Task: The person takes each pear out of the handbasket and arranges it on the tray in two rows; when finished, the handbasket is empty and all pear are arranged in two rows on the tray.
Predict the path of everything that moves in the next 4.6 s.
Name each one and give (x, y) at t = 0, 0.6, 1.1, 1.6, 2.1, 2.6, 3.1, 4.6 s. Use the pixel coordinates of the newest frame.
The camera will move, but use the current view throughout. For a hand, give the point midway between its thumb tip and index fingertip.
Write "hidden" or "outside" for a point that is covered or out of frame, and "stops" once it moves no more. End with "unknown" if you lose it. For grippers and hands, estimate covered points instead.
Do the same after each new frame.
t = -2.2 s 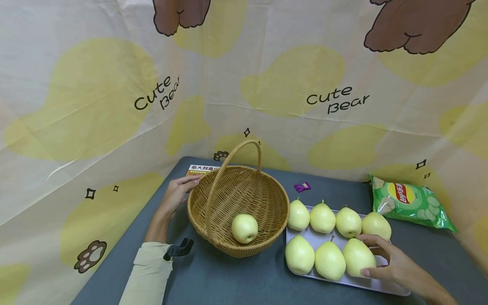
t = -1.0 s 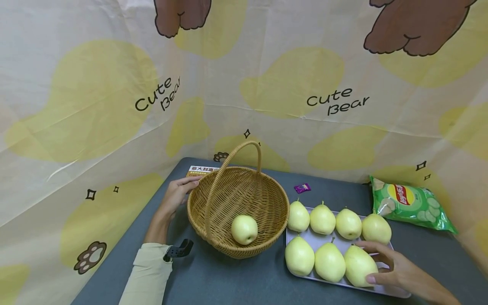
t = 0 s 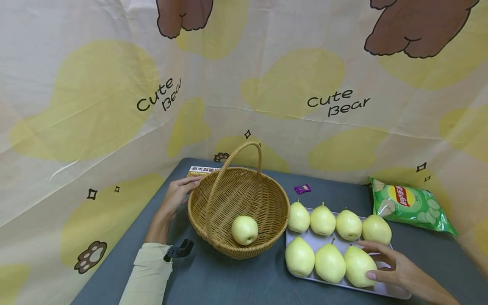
right hand: (362, 257) (366, 248) (359, 238) (335, 232) (311, 217) (286, 202) (266, 190) (245, 180)

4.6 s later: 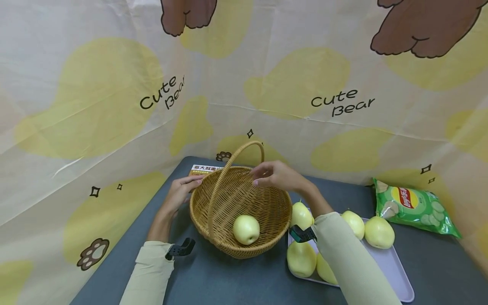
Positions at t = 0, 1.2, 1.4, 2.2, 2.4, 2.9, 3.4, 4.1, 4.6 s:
pale yellow pear: (246, 230) (246, 230) (246, 230) (246, 230) (246, 230) (247, 230) (245, 230) (242, 219) (246, 208)
right hand: (248, 180) (238, 200) (238, 203) (239, 216) (239, 218) (239, 222) (238, 224) (236, 215) (240, 202)

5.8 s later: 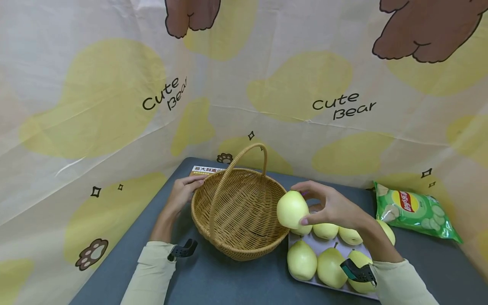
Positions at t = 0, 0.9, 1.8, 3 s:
pale yellow pear: (293, 210) (342, 232) (389, 252) (400, 280)
right hand: (293, 206) (346, 228) (394, 245) (396, 270)

